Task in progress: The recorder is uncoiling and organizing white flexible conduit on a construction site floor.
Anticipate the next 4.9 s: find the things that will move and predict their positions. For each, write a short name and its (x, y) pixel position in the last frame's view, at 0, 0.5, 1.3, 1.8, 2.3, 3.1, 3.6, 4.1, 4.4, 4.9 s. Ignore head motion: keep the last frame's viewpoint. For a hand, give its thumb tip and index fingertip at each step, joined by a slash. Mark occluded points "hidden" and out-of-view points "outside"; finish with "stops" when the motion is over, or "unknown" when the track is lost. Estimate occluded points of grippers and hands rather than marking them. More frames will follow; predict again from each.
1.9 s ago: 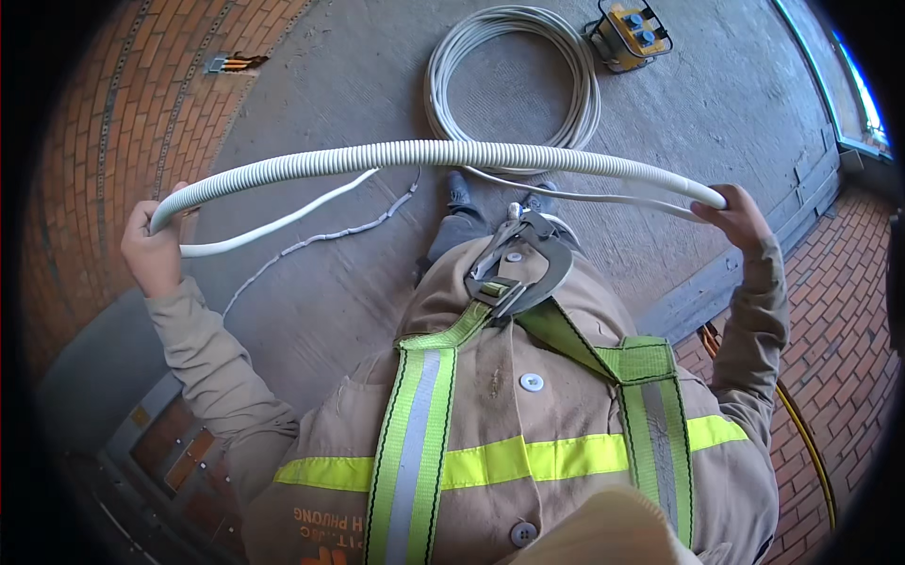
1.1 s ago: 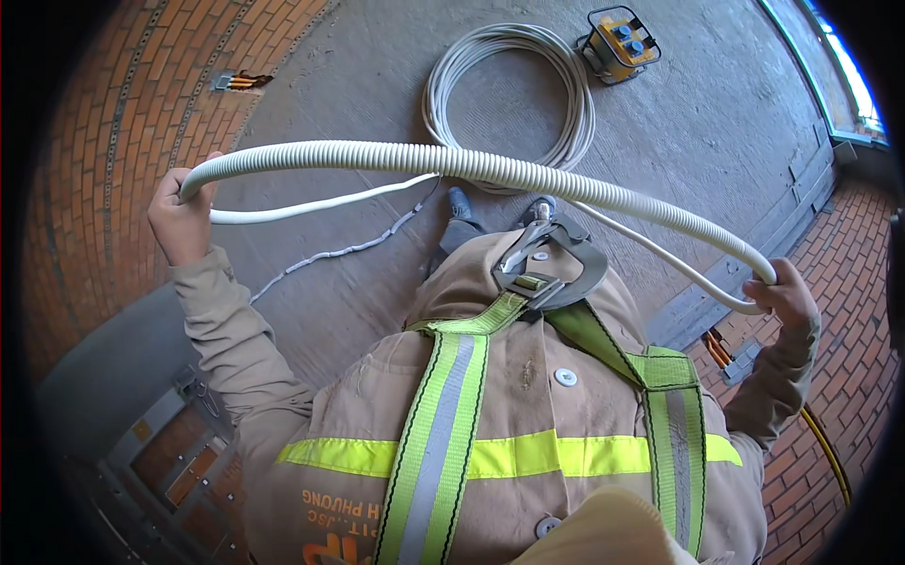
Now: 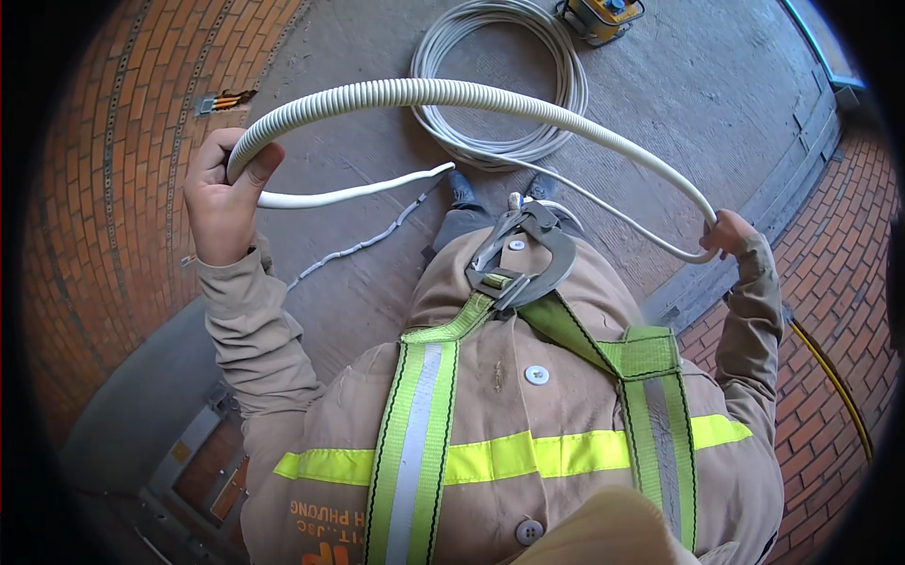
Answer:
white corrugated flexible conduit with cable inside: (460, 93) (475, 103) (530, 98) (468, 85) (413, 144) (351, 46) (286, 28) (257, 22) (240, 32) (245, 52)
left hand: (276, 147)/(260, 152) (329, 150)/(310, 144) (465, 154)/(451, 131) (394, 154)/(391, 151) (318, 283)/(310, 290) (251, 217)/(246, 234) (185, 116)/(188, 131) (217, 47)/(213, 59) (233, 34)/(231, 44) (215, 147)/(213, 155)
right hand: (702, 239)/(705, 235) (691, 180)/(695, 175) outside outside outside outside outside outside (247, 37)/(249, 26) (238, 30)/(245, 23)

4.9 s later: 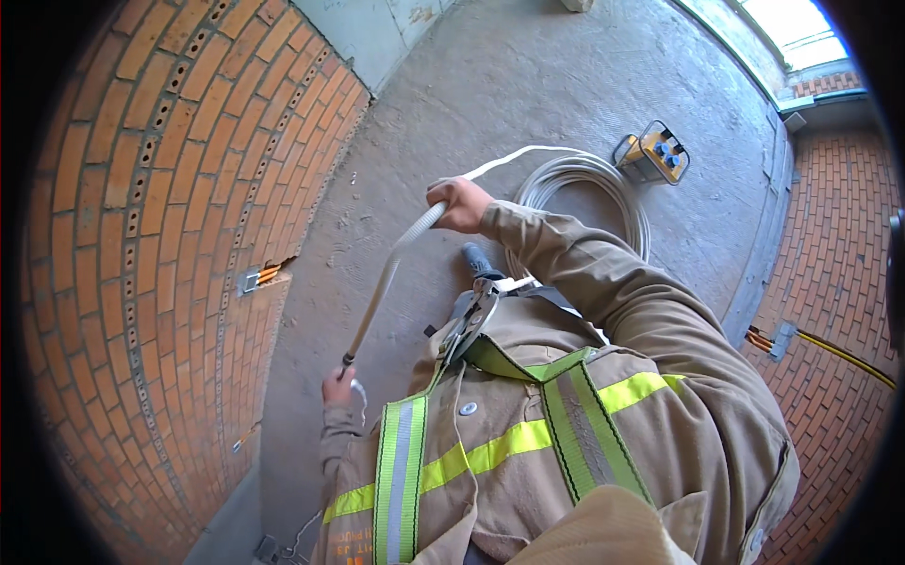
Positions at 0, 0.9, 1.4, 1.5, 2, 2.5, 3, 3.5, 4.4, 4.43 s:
white corrugated flexible conduit with cable inside: (400, 247) (458, 441) (445, 450) (443, 439) (434, 419) (410, 474) (484, 495) (532, 479) (475, 517) (475, 517)
left hand: (352, 369)/(348, 377) (433, 462)/(423, 472) (429, 488)/(428, 480) (422, 487)/(426, 480) (390, 505)/(386, 504) (392, 507)/(383, 503) (463, 501)/(458, 491) (465, 494)/(466, 484) (423, 536)/(416, 539) (425, 536)/(417, 540)
right hand: (428, 227)/(433, 215) (468, 460)/(465, 444) (442, 504)/(446, 490) (433, 490)/(435, 477) (428, 444)/(429, 435) (478, 445)/(483, 436) (505, 505)/(512, 498) (543, 510)/(552, 499) (561, 483)/(566, 473) (561, 481)/(566, 471)

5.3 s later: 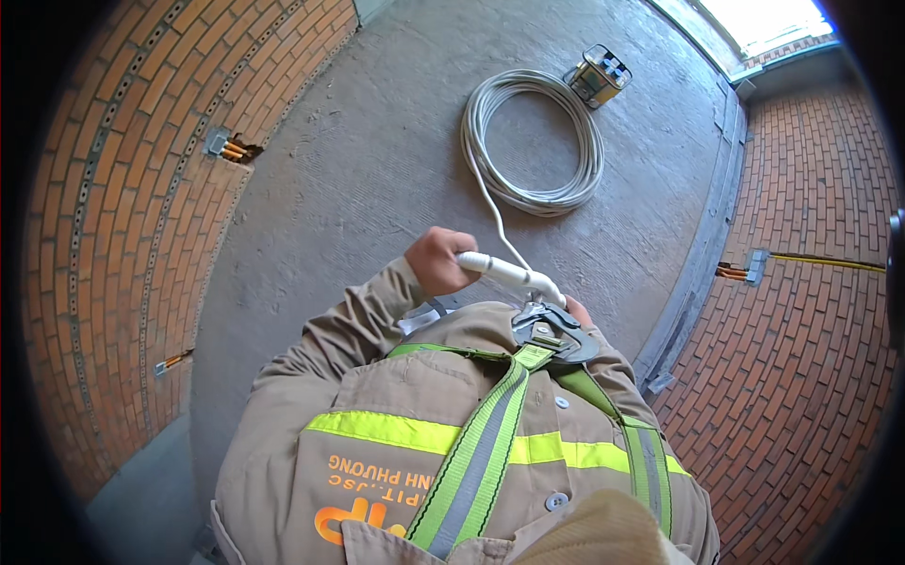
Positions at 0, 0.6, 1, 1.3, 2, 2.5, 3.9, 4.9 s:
white corrugated flexible conduit with cable inside: (509, 273) (606, 251) (685, 250) (683, 254) (569, 338) (594, 298) (667, 164) (730, 196)
left hand: (481, 268)/(471, 262) (625, 247)/(621, 240) (682, 261)/(675, 254) (680, 268)/(674, 254) (484, 396)/(459, 404) (461, 376)/(451, 383) (650, 154)/(632, 152) (756, 190)/(746, 182)
right hand: (546, 313)/(550, 305) (601, 295)/(599, 291) (689, 259)/(697, 229) (689, 269)/(688, 252) (717, 229)/(714, 223) (734, 206)/(730, 203) (724, 215)/(719, 211) (737, 242)/(734, 247)

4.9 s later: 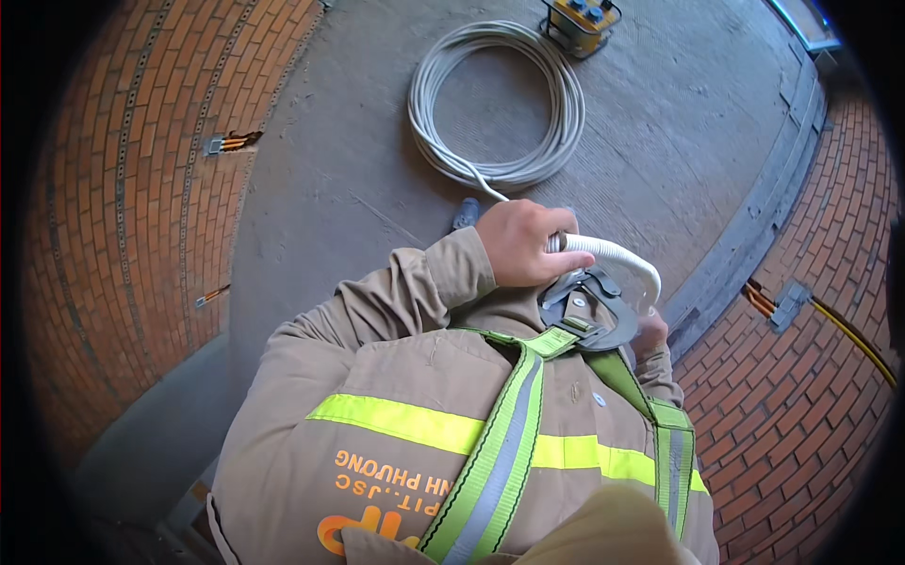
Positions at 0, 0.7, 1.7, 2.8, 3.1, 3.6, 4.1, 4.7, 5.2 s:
white corrugated flexible conduit with cable inside: (605, 249) (527, 333) (411, 433) (537, 367) (485, 349) (408, 308) (389, 285) (433, 240) (526, 174)
left hand: (580, 268)/(563, 246) (475, 394)/(467, 378) (387, 485)/(384, 473) (521, 376)/(536, 349) (504, 329)/(514, 318) (410, 329)/(407, 317) (360, 332)/(353, 336) (340, 333)/(330, 347) (440, 287)/(421, 304)
right hand: (640, 314)/(639, 318) (610, 342)/(611, 338) (480, 417)/(480, 409) (587, 360)/(599, 354) (608, 317)/(630, 315) (590, 217)/(606, 224) (638, 152)/(653, 167) (669, 102)/(678, 101) (616, 91)/(610, 78)

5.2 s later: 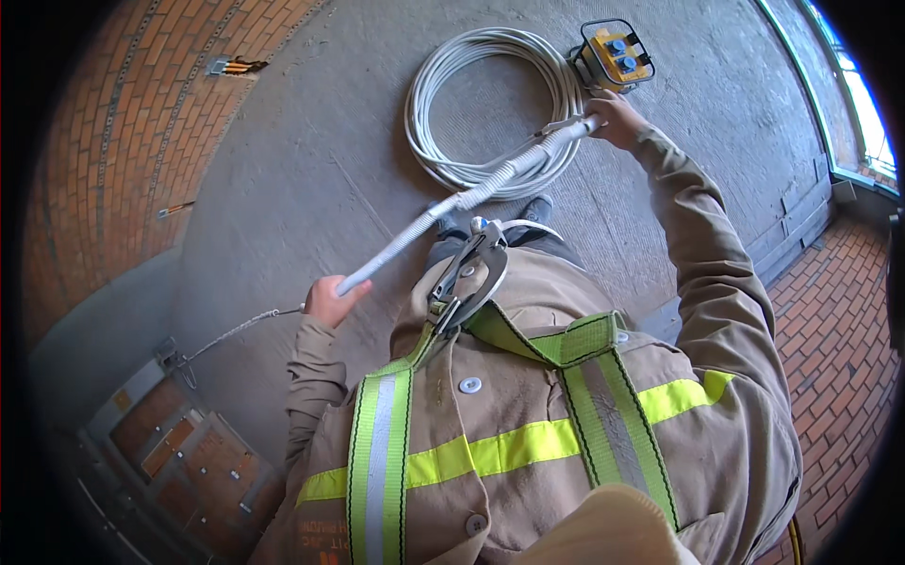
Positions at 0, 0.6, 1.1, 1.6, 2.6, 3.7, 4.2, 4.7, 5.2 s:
white corrugated flexible conduit with cable inside: (467, 199) (499, 136) (372, 168) (330, 205) (414, 224) (513, 154) (439, 176) (486, 160) (466, 128)
left hand: (366, 286)/(348, 297) (401, 210)/(382, 218) (192, 280)/(215, 307) (202, 334)/(228, 353) (303, 353)/(307, 350) (488, 198)/(487, 198) (381, 229)/(375, 205) (350, 248)/(339, 256) (326, 227)/(324, 245)
right hand: (587, 133)/(585, 118) (622, 182)/(625, 166) (553, 241)/(553, 226) (579, 257)/(584, 247) (591, 203)/(600, 193) (527, 151)/(515, 159) (483, 108)/(474, 119) (582, 67)/(571, 81) (586, 39)/(583, 52)

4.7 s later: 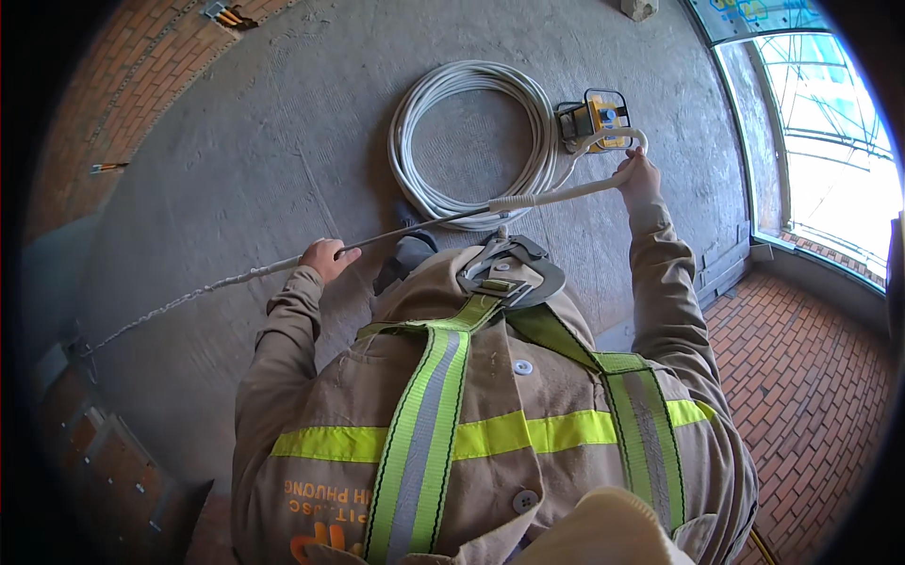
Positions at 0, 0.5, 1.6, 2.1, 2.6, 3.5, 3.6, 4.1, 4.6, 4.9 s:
white corrugated flexible conduit with cable inside: (544, 198) (534, 164) (531, 8) outside outside outside outside (294, 69) (276, 105) (310, 129)
left hand: (357, 253)/(338, 259) (356, 224)/(338, 244) outside/(418, 17) outside outside (213, 117)/(202, 126) (207, 112)/(196, 121) (194, 129)/(186, 143) (224, 182)/(224, 191) (268, 191)/(266, 200)
right hand: (639, 146)/(624, 151) (634, 117)/(626, 125) (585, 30)/(585, 34) outside/(550, 1) outside outside outside (401, 73)/(398, 70) (563, 89)/(560, 97) (530, 38)/(532, 31)

